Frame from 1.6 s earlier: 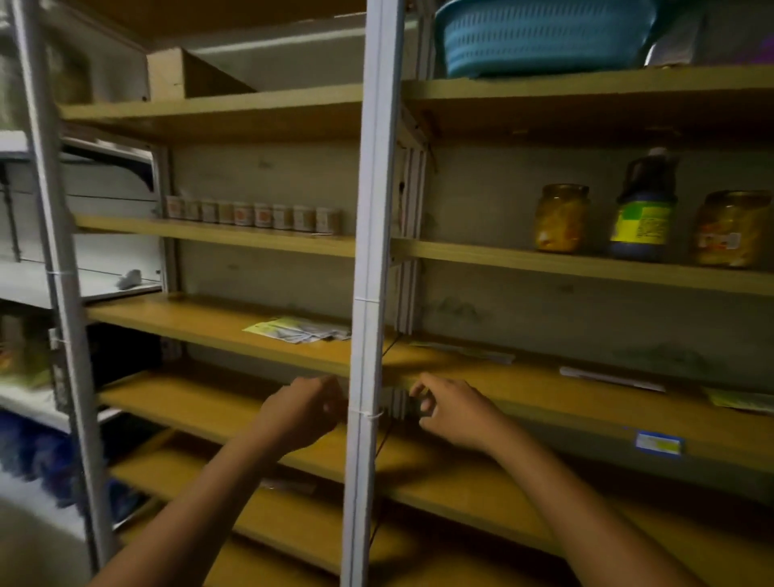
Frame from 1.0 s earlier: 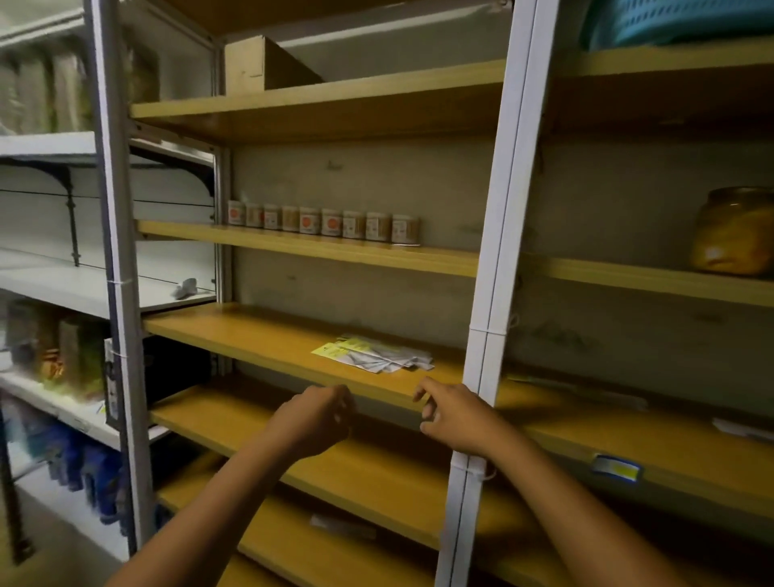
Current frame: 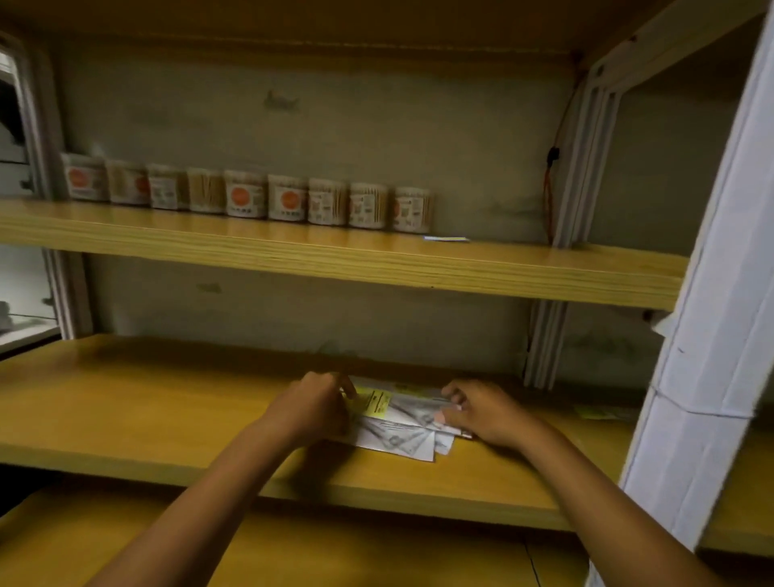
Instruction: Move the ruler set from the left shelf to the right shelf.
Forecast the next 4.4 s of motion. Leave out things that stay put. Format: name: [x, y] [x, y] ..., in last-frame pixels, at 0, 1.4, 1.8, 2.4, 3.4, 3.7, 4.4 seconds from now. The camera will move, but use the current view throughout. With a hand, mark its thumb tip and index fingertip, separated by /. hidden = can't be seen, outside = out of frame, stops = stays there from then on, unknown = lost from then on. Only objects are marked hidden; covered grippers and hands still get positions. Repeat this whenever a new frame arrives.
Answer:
triangle ruler set with yellow header: [409, 407] [427, 357] [410, 357] [410, 359] [582, 440] outside outside
triangle ruler set with yellow header: [387, 437] [373, 448] [364, 457] [346, 426] outside outside outside
left hand: [341, 418]/[357, 395] [346, 445]/[343, 410] [337, 456]/[337, 418] [331, 413]/[338, 404] [487, 537]/[488, 517] outside outside
right hand: [435, 416]/[441, 396] [460, 365]/[469, 355] [443, 362]/[452, 352] [450, 364]/[457, 337] [656, 440]/[666, 393] outside outside

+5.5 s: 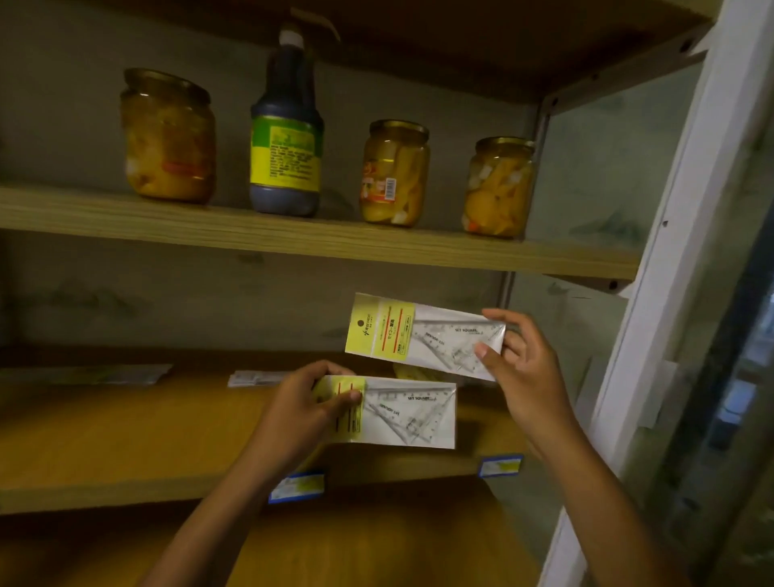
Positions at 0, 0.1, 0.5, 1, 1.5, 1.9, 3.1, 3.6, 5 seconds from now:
triangle ruler set with yellow header: [424, 336] [438, 326] [441, 343] [450, 368] [448, 376] hidden hidden hidden hidden
triangle ruler set with yellow header: [387, 411] [397, 399] [395, 384] [388, 377] [405, 345] [442, 367] [454, 368] stops
left hand: [357, 389]/[357, 382] [370, 380]/[369, 373] [375, 363]/[373, 358] [367, 361]/[364, 357] [389, 326]/[384, 324] [425, 343]/[415, 338] [291, 418]/[288, 396] outside outside
right hand: [478, 346]/[486, 313] [486, 334]/[494, 307] [475, 343]/[475, 324] [466, 355]/[464, 360] [490, 355]/[481, 343] [489, 353]/[492, 353] [373, 397]/[359, 377] [25, 498]/[5, 453] outside

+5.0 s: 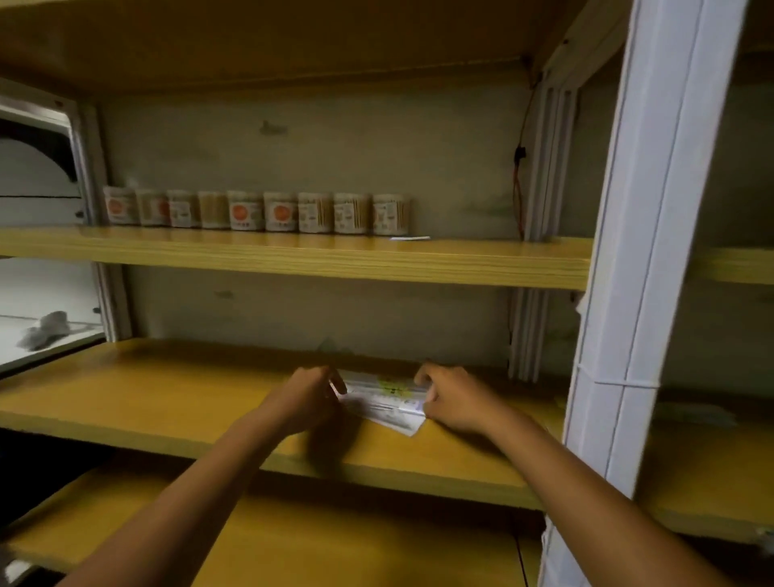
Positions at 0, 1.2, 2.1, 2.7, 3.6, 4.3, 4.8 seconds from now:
white straight ruler pack with blue print: [381, 401] [395, 353] [403, 336] [389, 346] [698, 416] outside outside
white straight ruler pack with blue print: hidden [383, 399] [361, 386] [349, 411] [650, 534] outside outside
left hand: [333, 401]/[341, 390] [336, 387]/[345, 369] [329, 380]/[334, 371] [306, 406]/[315, 397] [557, 503]/[573, 483] outside outside
right hand: [425, 403]/[415, 383] [440, 359]/[444, 349] [449, 349]/[448, 333] [448, 347]/[445, 328] outside outside outside

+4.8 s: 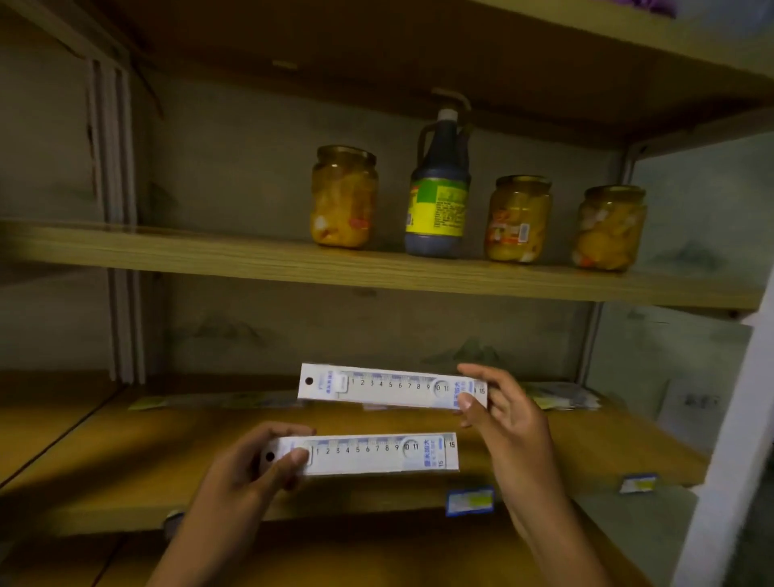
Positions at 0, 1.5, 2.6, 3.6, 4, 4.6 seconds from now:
white straight ruler pack with blue print: [393, 387] [477, 351] [415, 401] [422, 399] stops
white straight ruler pack with blue print: [360, 454] [425, 399] hidden hidden hidden hidden
left hand: [305, 456]/[317, 442] [384, 391]/[381, 388] [341, 393]/[346, 378] [150, 576]/[162, 519] outside outside
right hand: [465, 396]/[460, 371] [516, 359]/[515, 343] [452, 389]/[455, 392] [303, 525]/[286, 485] outside outside

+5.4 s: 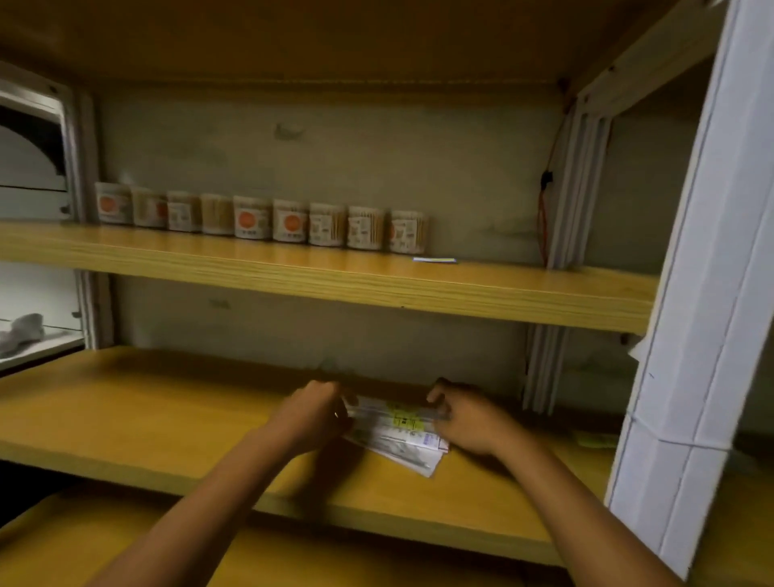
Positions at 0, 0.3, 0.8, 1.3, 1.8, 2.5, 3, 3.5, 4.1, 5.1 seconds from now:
clear straight ruler pack with yellow labels: [397, 413] [397, 413] [404, 387] [425, 360] [418, 371] [404, 372] [468, 429] [705, 541] outside outside
clear straight ruler pack with yellow labels: hidden hidden [403, 411] [403, 411] [394, 405] [400, 459] [451, 558] outside outside [689, 442]
left hand: [352, 420]/[356, 399] [347, 397]/[352, 382] [342, 390]/[346, 379] [351, 394]/[354, 390] [347, 398]/[349, 389] [317, 445]/[328, 439] [339, 531]/[354, 524] outside outside [634, 416]/[636, 411]
right hand: [433, 423]/[429, 400] [441, 411]/[440, 400] [443, 396]/[447, 387] [462, 372]/[467, 367] [468, 366]/[467, 356] [482, 381]/[475, 360] [594, 451]/[586, 420] outside outside outside

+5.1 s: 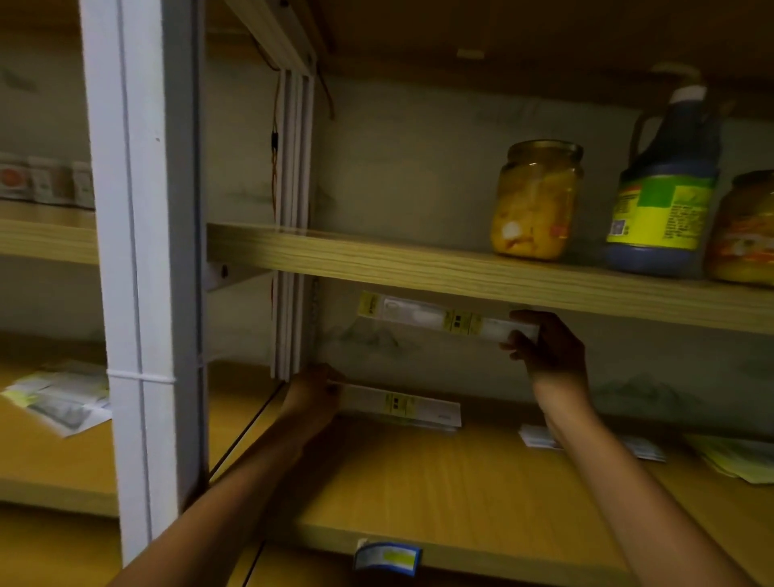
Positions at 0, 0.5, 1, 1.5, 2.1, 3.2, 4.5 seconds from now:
clear straight ruler pack with yellow labels: [447, 320] [443, 328] [422, 370] [390, 399] [389, 412] [389, 412] hidden
left hand: [333, 379]/[343, 374] [330, 386]/[331, 386] [341, 402]/[340, 385] [338, 409]/[338, 390] [348, 426]/[351, 402] outside [24, 391]/[57, 373]
right hand: [514, 334]/[513, 314] [505, 338]/[501, 322] [478, 374]/[474, 359] [443, 398]/[438, 394] [443, 419]/[431, 403] outside/[56, 554] [135, 376]/[138, 356]

